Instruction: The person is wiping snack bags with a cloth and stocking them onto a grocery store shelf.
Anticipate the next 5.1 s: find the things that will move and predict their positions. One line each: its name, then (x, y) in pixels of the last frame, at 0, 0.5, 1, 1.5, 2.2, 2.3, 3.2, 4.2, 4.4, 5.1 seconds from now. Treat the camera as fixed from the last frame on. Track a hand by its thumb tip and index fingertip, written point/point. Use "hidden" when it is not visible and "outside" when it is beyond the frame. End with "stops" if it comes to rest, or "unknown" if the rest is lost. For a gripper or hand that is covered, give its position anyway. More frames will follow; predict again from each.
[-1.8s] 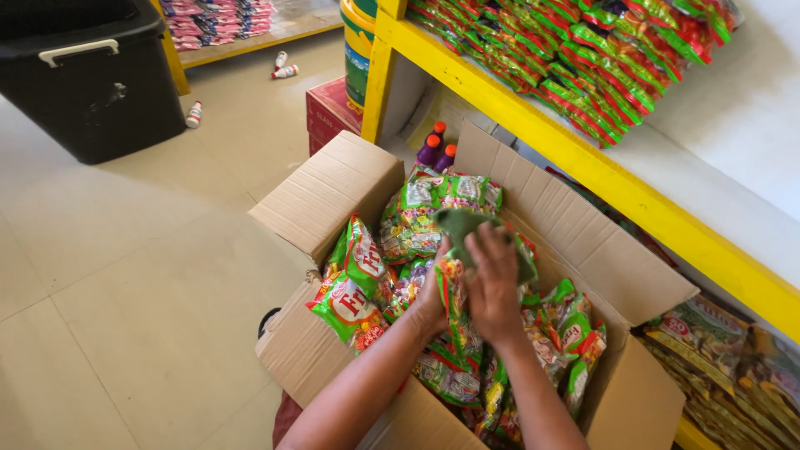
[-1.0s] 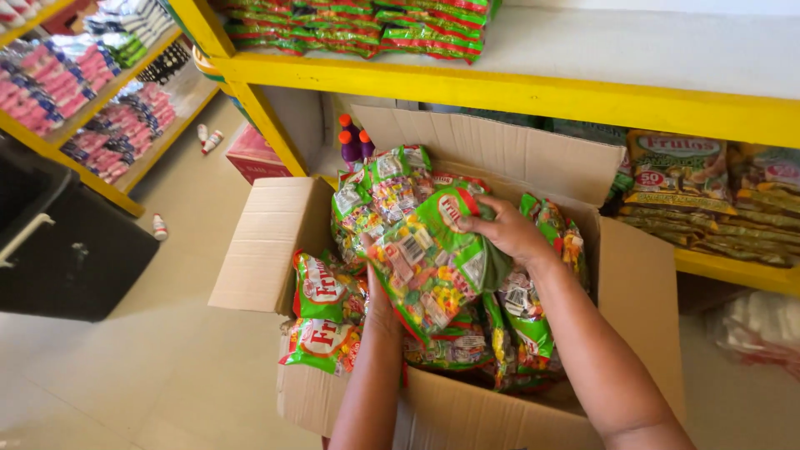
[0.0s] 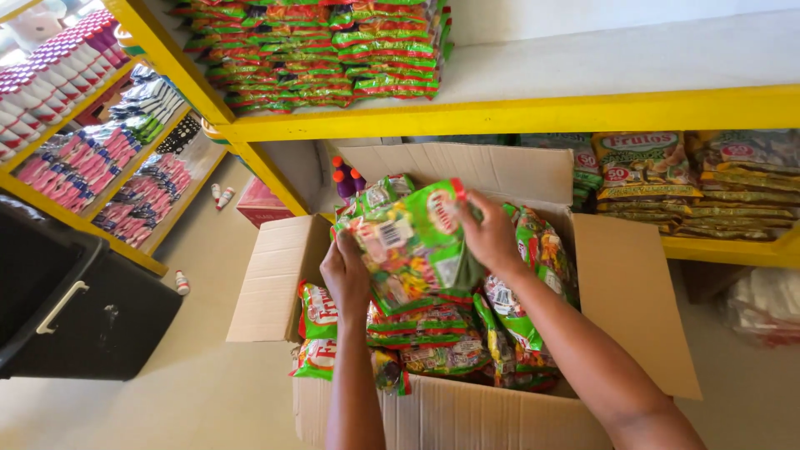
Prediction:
green cloth: (472, 265) (426, 223) (402, 256) (346, 270) (404, 206) (422, 213) (449, 243) (433, 244) (469, 235) (471, 226)
green Frutos candy bag: (410, 247) (386, 199) (392, 277) (407, 271) (378, 275) (372, 271) (451, 312) stops
left hand: (341, 235)/(361, 249) (344, 247)/(368, 249) (348, 270)/(375, 249) (348, 283)/(361, 251) (328, 276)/(357, 242) (321, 281)/(348, 245) (402, 281)/(420, 275) (446, 281)/(444, 263) (445, 283)/(440, 267) (436, 278)/(437, 265)
right hand: (452, 205)/(450, 206) (408, 181)/(414, 182) (439, 250)/(415, 240) (351, 300)/(335, 264) (420, 205)/(416, 188) (442, 208)/(438, 198) (451, 266)/(437, 231) (433, 235)/(437, 231) (477, 198)/(454, 213) (488, 200)/(476, 215)

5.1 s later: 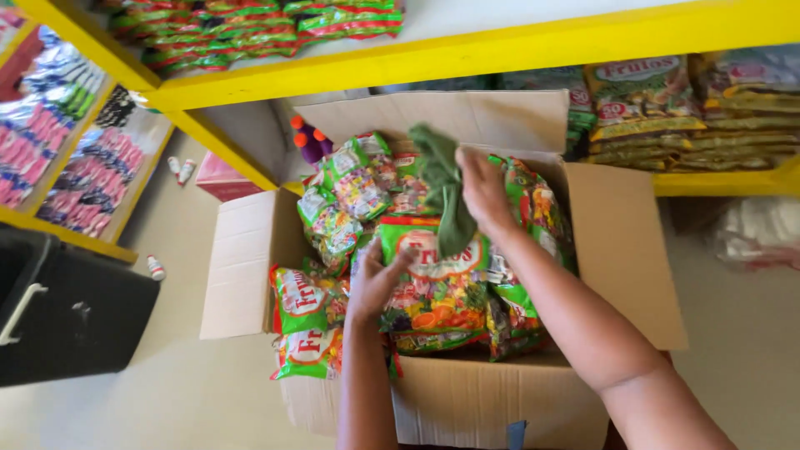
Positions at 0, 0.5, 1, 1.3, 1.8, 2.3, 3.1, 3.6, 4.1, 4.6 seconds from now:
green cloth: (444, 185) (434, 245) (405, 219) (467, 219) (442, 200) (456, 197) (351, 254) (467, 273) stops
green Frutos candy bag: (432, 278) (424, 286) (425, 280) (410, 270) (407, 246) (360, 230) (357, 227) (356, 220) (399, 227) (414, 241)
left hand: (410, 249)/(411, 234) (383, 240)/(391, 233) (373, 239)/(382, 236) (352, 239)/(358, 234) (343, 235)/(356, 223) (336, 235)/(351, 217) (314, 245)/(342, 230) (301, 247)/(319, 216) (378, 235)/(370, 222) (383, 243)/(375, 231)
right hand: (461, 153)/(450, 170) (425, 229)/(422, 212) (419, 222)/(405, 204) (444, 208)/(442, 191) (428, 205)/(423, 178) (466, 153)/(442, 149) (371, 281)/(353, 262) (448, 166)/(424, 180) (419, 226)/(411, 208) (417, 226)/(412, 201)

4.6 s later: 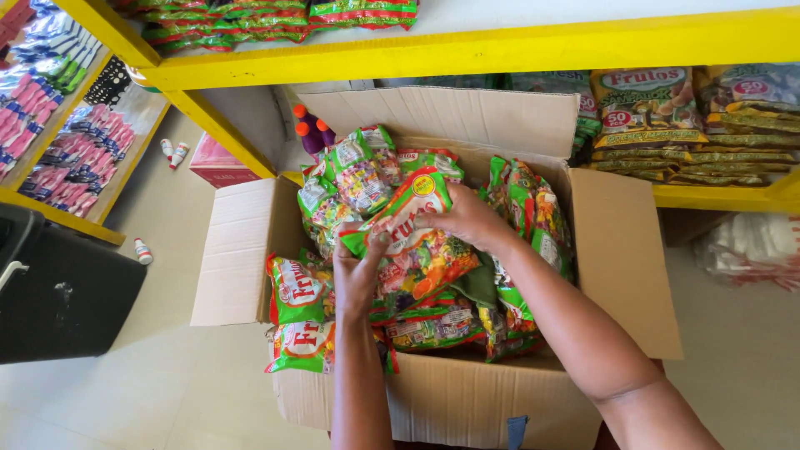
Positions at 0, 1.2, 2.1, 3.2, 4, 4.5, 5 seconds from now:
green Frutos candy bag: (412, 238) (391, 217) (382, 201) outside outside outside outside
left hand: (381, 237)/(373, 225) (361, 234)/(353, 221) (350, 242)/(342, 215) outside outside outside outside
right hand: (417, 222)/(413, 197) (408, 222)/(400, 199) (415, 173)/(398, 153) outside outside outside outside

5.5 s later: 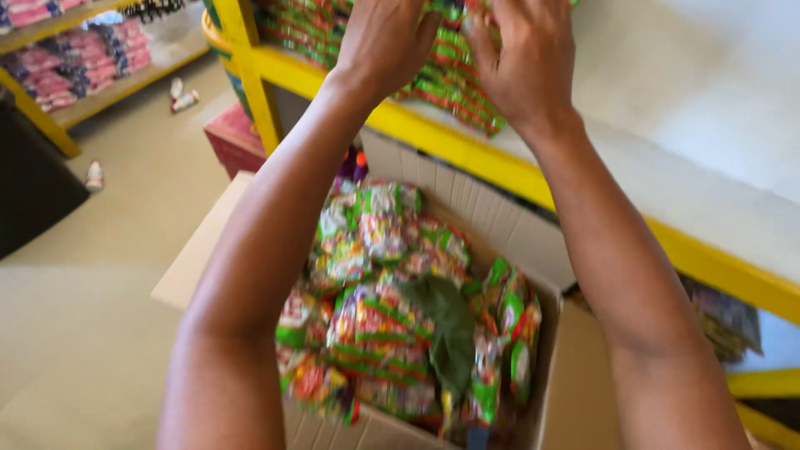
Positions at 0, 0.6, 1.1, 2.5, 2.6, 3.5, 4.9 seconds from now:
green cloth: (444, 325) (466, 314) (619, 328) (502, 335) (505, 336) (472, 304) (511, 315)
green Frutos candy bag: (485, 369) (485, 369) (499, 352) (451, 282) (450, 273) (414, 274) (442, 265)
left hand: (435, 13)/(429, 2) (419, 270)/(418, 258) (507, 328)/(505, 323) (376, 274)/(406, 270) (401, 273)/(407, 267) (377, 250)/(376, 238) (396, 265)/(395, 248)
right hand: (478, 20)/(486, 1) (474, 313)/(467, 302) (644, 308)/(628, 306) (482, 288)/(474, 273) (487, 284)/(479, 275) (460, 262)/(457, 254) (505, 255)/(495, 249)

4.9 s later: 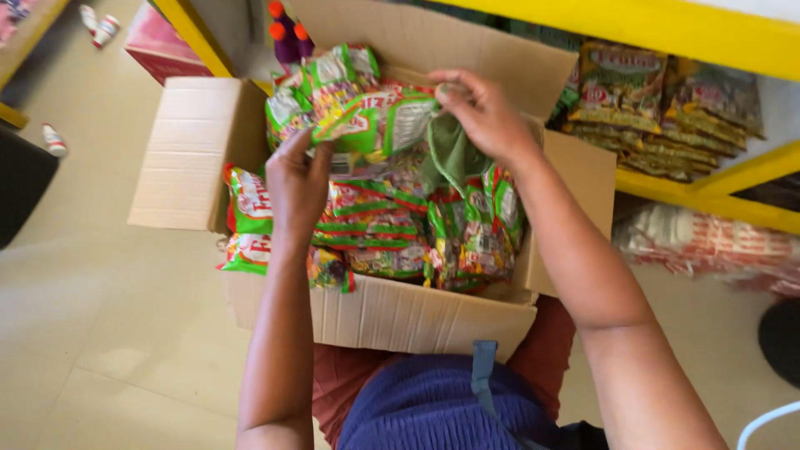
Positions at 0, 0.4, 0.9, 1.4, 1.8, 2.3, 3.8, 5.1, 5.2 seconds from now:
green cloth: (450, 153) (452, 166) (455, 183) (455, 183) (455, 183) (455, 183) (455, 183) (351, 149) (319, 166)
green Frutos candy bag: (372, 127) (358, 133) (356, 135) (356, 142) (345, 147) (342, 145) (419, 154) (379, 193) (375, 196)
small yellow-green wrapped candy: hidden hidden hidden (411, 175) (346, 112) hidden hidden hidden hidden
left hand: (329, 145)/(322, 126) (319, 139)/(325, 146) (328, 145)/(315, 130) (323, 148)/(303, 118) (324, 150)/(306, 121) (322, 146)/(312, 125) (366, 180)/(359, 153) (301, 172)/(356, 143) (308, 171)/(353, 144)
right hand: (444, 94)/(434, 93) (438, 209)/(432, 197) (449, 270)/(437, 268) (417, 183)/(405, 170) (351, 126)/(344, 102) (357, 151)/(323, 87) (434, 119)/(442, 118) (388, 146)/(372, 113) (349, 171)/(337, 131)

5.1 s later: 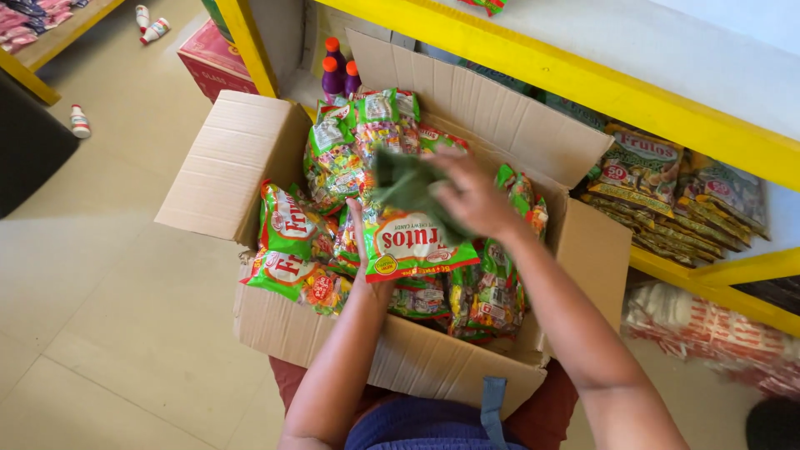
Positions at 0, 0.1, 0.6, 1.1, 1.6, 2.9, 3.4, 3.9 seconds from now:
green cloth: (412, 188) (379, 197) (377, 190) (437, 177) (473, 234) (442, 157) (452, 170) (433, 181)
green Frutos candy bag: (415, 231) (408, 233) (404, 232) (409, 211) (435, 191) (439, 208) (425, 204) (432, 200)
left hand: (348, 199)/(402, 182) (351, 199)/(397, 182) (364, 203)/(398, 186) (355, 171)/(414, 174) (381, 166)/(420, 170) (381, 178)/(413, 179) (371, 183)/(407, 183) (368, 185)/(404, 185)
right hand: (436, 190)/(428, 159) (395, 206)/(392, 168) (397, 192)/(396, 170) (441, 182)/(436, 164) (467, 238)/(482, 219) (402, 207)/(407, 176) (431, 224)/(426, 190) (419, 238)/(415, 209)

